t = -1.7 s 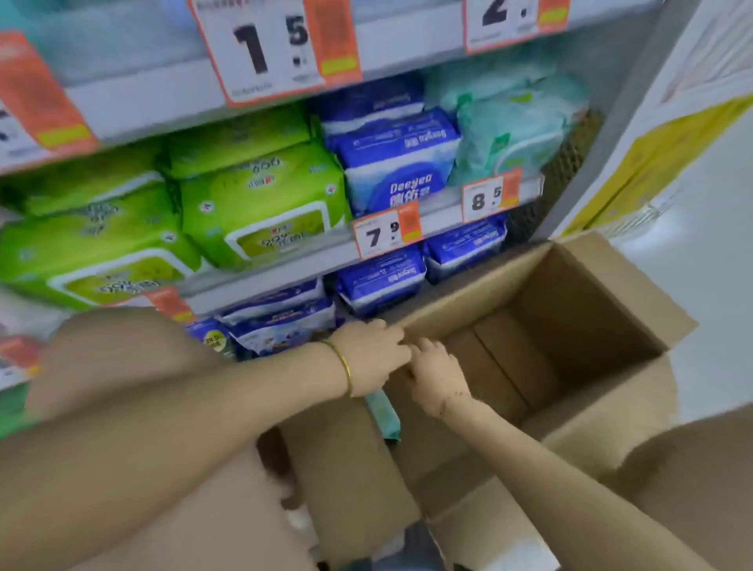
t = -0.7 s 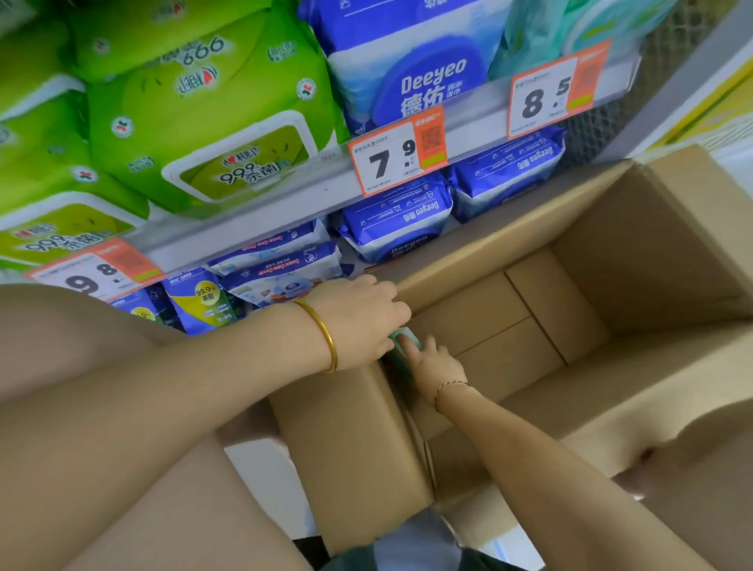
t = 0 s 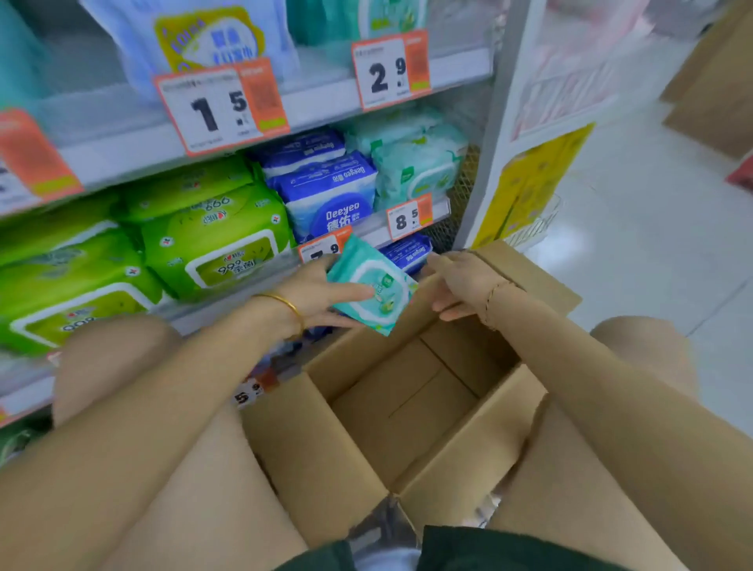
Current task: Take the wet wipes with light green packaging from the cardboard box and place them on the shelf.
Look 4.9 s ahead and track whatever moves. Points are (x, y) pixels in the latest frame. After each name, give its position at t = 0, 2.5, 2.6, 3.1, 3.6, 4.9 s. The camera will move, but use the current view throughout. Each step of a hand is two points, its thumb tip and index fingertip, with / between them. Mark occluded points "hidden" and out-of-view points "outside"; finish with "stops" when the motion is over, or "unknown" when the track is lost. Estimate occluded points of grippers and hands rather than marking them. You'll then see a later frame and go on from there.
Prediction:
light green wet wipes pack: (373, 284) outside stops
row of pale blue wipe packs: (206, 41) (206, 41) (206, 41) (206, 41) (206, 41) (175, 10)
left hand: (375, 294)/(371, 274) outside outside outside outside outside
right hand: (425, 252)/(420, 273) outside outside outside outside (175, 47)/outside

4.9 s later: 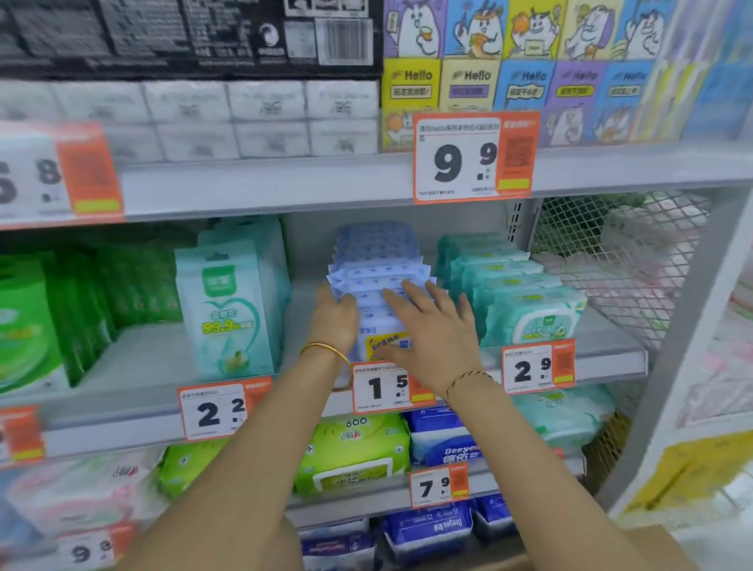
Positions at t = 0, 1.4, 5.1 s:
left hand: (346, 301)/(349, 289) (333, 275)/(358, 274) (387, 245)/(387, 241)
right hand: (372, 344)/(384, 282) (445, 263)/(422, 278) (381, 294)/(394, 276)

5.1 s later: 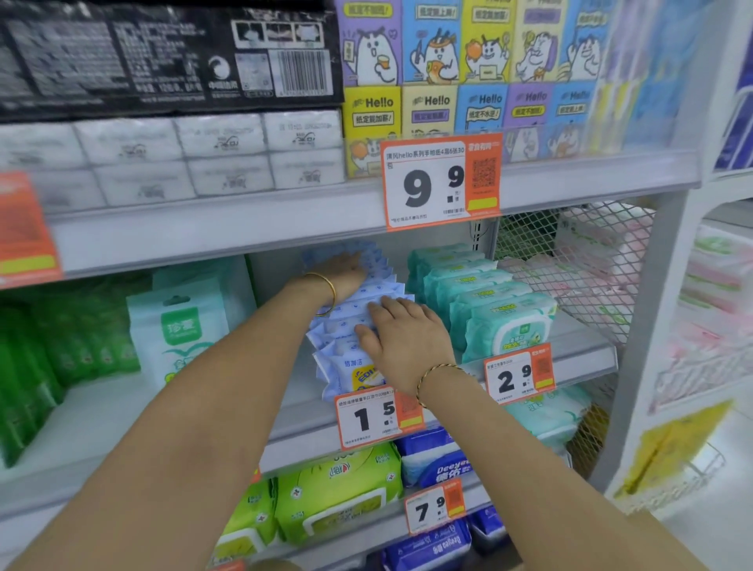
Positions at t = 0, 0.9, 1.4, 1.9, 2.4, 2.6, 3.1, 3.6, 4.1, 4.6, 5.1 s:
row of pale blue wipe packs: (355, 318) (372, 314) stops
row of upright teal wipe pouches: (188, 324) (188, 324) (200, 337) (205, 343) (209, 345) (208, 347) (217, 345) stops
row of bright green wipe pouches: (23, 383) (23, 383) (23, 383) (23, 383) (23, 383) (23, 383) (23, 383) outside outside outside outside
left hand: (358, 267)/(357, 262) (148, 361)/(98, 320) (167, 419)/(188, 351) (157, 386)/(180, 345) (147, 322)/(173, 336) (152, 316)/(188, 334) outside outside outside outside outside/(323, 496)
right hand: (359, 320)/(369, 298) (206, 388)/(241, 331) (207, 400)/(216, 352) (184, 385)/(225, 347) (220, 315)/(204, 328) (212, 304)/(189, 327) outside/(25, 349) outside outside outside (340, 535)/(311, 491)

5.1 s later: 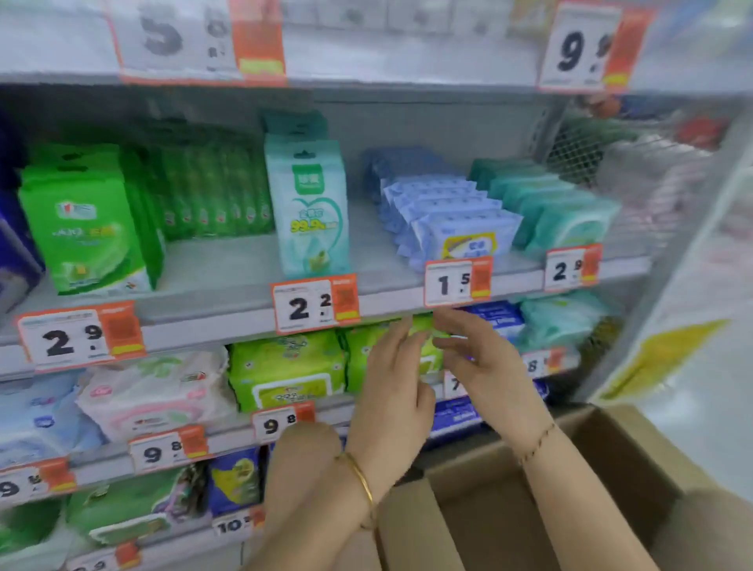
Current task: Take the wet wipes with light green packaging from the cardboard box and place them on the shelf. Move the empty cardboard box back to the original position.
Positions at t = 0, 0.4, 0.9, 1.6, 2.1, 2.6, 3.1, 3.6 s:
open cardboard box: (518, 500) (554, 538) (551, 541) outside outside outside outside outside
left hand: (417, 378)/(429, 325) (470, 466)/(469, 429) (463, 472)/(471, 455) (640, 488)/(672, 475) outside outside outside outside
right hand: (443, 353)/(428, 315) (577, 528)/(587, 507) outside outside outside outside outside outside

